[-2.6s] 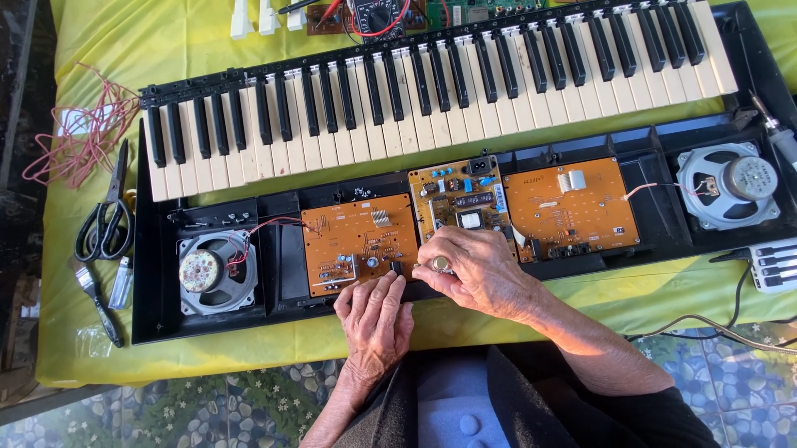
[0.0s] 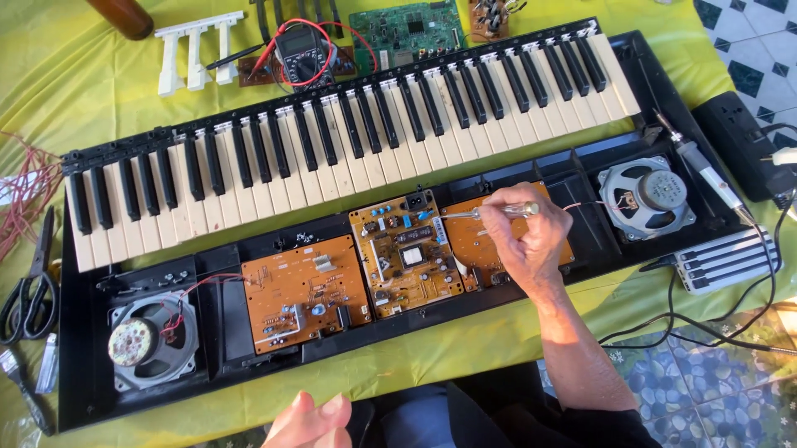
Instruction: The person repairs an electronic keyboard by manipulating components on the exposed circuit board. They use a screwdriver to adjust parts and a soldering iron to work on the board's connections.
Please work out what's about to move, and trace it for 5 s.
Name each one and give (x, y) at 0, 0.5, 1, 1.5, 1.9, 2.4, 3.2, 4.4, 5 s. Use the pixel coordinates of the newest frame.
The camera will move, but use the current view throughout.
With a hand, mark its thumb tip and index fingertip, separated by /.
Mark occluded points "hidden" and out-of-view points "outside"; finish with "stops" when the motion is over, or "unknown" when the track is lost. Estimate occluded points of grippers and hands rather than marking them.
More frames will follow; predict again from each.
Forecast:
clear-handled screwdriver: (501, 212) (475, 188) (454, 173) (451, 169) (455, 157) (453, 162) (419, 162) (439, 163) (427, 169)
right hand: (488, 202)/(494, 202) (454, 185)/(465, 187) (425, 167)/(438, 162) (429, 164)/(438, 174) (431, 156)/(439, 166) (430, 160)/(438, 171) (409, 167)/(408, 146) (428, 165)/(428, 140) (417, 174)/(415, 149)

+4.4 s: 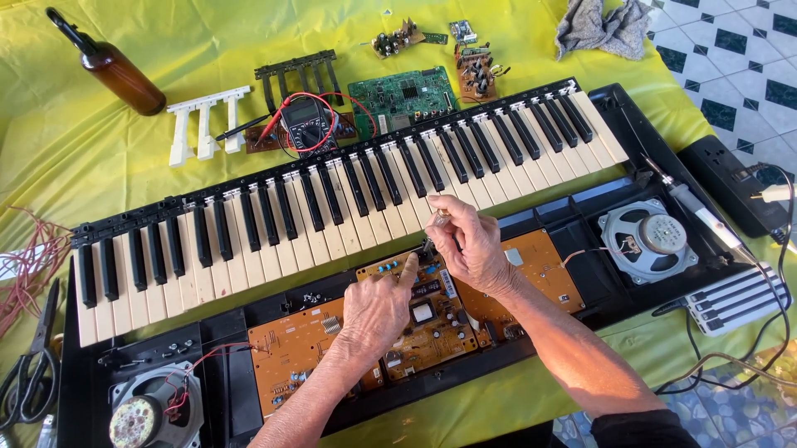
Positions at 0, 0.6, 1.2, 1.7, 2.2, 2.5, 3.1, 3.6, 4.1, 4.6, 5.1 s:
clear-handled screwdriver: (440, 220) (428, 227) (435, 225) (432, 224) (435, 222) (438, 224) (434, 228) (429, 247) (434, 241) (443, 232) (432, 247)
left hand: (393, 290)/(409, 255) (392, 289)/(409, 252) (394, 287)/(410, 253) (395, 289)/(413, 255) (404, 282)/(419, 256) (409, 274)/(414, 259) (405, 268)/(408, 260) (390, 269)/(408, 260) (384, 272)/(406, 261) (395, 280)/(406, 260) (399, 285)/(407, 256)
right hand: (429, 222)/(428, 200) (419, 232)/(416, 209) (425, 230)/(427, 209) (427, 225)/(426, 207) (430, 230)/(429, 213) (431, 229)/(428, 209) (426, 236)/(422, 218) (420, 253)/(419, 243) (428, 227)/(442, 226) (437, 227)/(450, 216) (432, 235)/(443, 232)

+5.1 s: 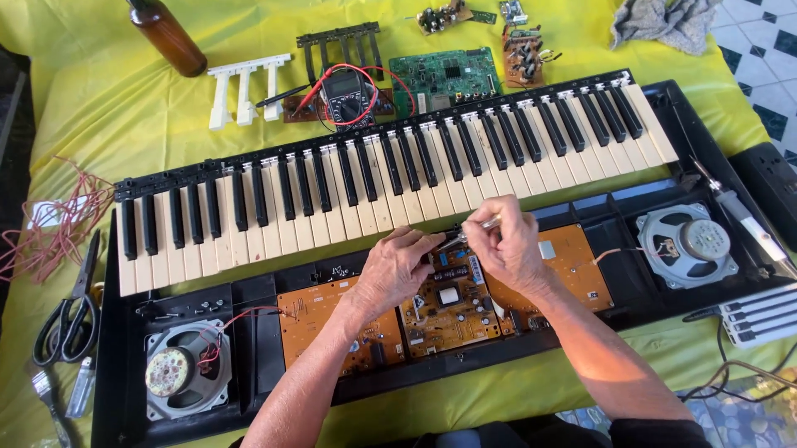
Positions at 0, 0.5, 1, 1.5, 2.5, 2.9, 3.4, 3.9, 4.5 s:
clear-handled screwdriver: (470, 234) (460, 242) (464, 261) (465, 257) (455, 267) (454, 272) (447, 269) (446, 265) (439, 267)
left hand: (432, 269)/(442, 241) (433, 266)/(440, 240) (434, 261)/(434, 253) (432, 257)/(432, 256) stops
right hand: (470, 222)/(482, 219) (453, 243)/(460, 240) (449, 250)/(457, 261) (461, 248)/(471, 257) (447, 260)/(457, 269) (447, 261)/(456, 271) (441, 266)/(455, 273) (443, 261)/(447, 263) (437, 260)/(444, 257)

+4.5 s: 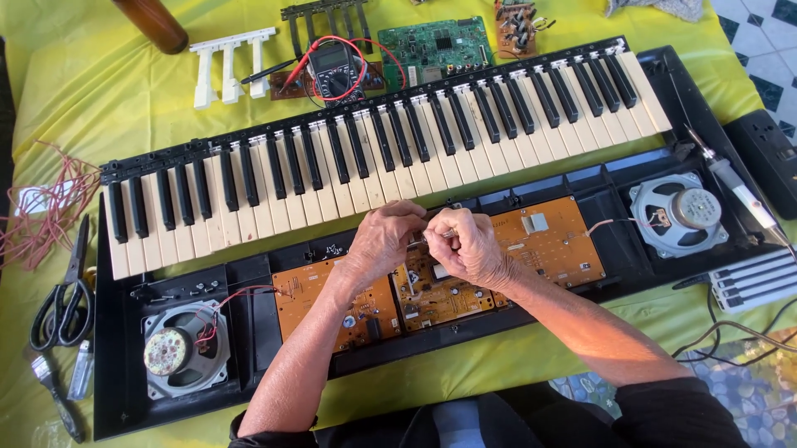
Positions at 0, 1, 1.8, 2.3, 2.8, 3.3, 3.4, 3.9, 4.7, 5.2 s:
clear-handled screwdriver: (430, 238) (438, 239) (434, 241) (434, 244) (449, 235) (696, 173) (695, 177) (721, 252) (664, 249) (656, 234)
left hand: (416, 229)/(424, 234) (403, 227)/(425, 228) (405, 226)/(424, 227) (406, 228)/(425, 227) (409, 230)/(429, 231) (399, 226)/(427, 222) (400, 227)/(428, 221) (397, 229)/(429, 223) (406, 233)/(428, 232) (408, 230)/(431, 229)
right hand: (427, 232)/(434, 228) (434, 229)/(442, 232) (430, 234)/(442, 240) (425, 242)/(435, 243) (439, 236)/(447, 235) (690, 163)/(705, 169) (696, 174)/(708, 179) (736, 267)/(749, 260) (662, 259)/(669, 268) (651, 250)/(653, 247)

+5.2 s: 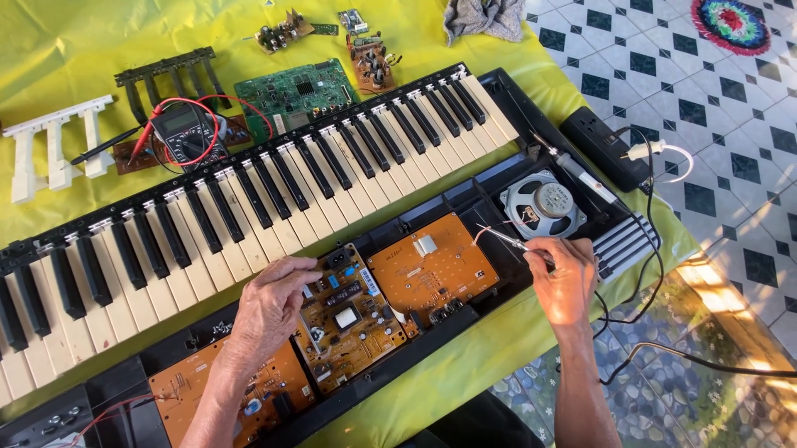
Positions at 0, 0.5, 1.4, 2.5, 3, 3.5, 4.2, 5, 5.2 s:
white-handled soldering iron: (580, 173) (580, 173) (584, 173) (400, 284) (367, 292) (426, 344) (337, 256) (376, 192) (352, 189)
left hand: (296, 287)/(320, 279) (291, 285)/(321, 274) (295, 284)/(319, 275) (323, 289)/(342, 253) (367, 299)/(361, 268) (419, 346)/(408, 307) (316, 276)/(293, 248) (316, 277)/(300, 246) (322, 286)/(306, 262)
right hand: (528, 250)/(529, 247) (546, 257)/(522, 243) (620, 196)/(614, 190) (479, 297)/(470, 281) (484, 368)/(465, 353) (412, 389)/(382, 289) (307, 291)/(292, 245) (353, 196)/(347, 196) (341, 191)/(327, 175)

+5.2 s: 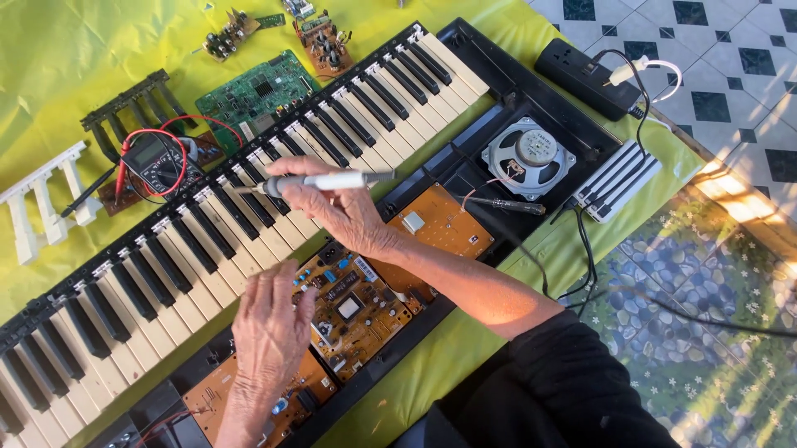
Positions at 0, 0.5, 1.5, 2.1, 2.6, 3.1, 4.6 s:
white-handled soldering iron: (314, 183) (333, 186) (324, 221) (326, 221) (318, 227) (331, 225) (320, 236)
left hand: (309, 284)/(290, 263) (291, 279)/(288, 267) (293, 290)/(292, 284) (307, 293)/(292, 282) (305, 298)/(289, 280) (302, 299)/(291, 278) (325, 332)/(289, 283)
right hand: (293, 190)/(279, 176) (298, 206)/(293, 184) (295, 242)/(304, 242) (295, 240)/(304, 239) (289, 245)/(301, 246) (296, 240)/(308, 244) (289, 254)/(299, 253)

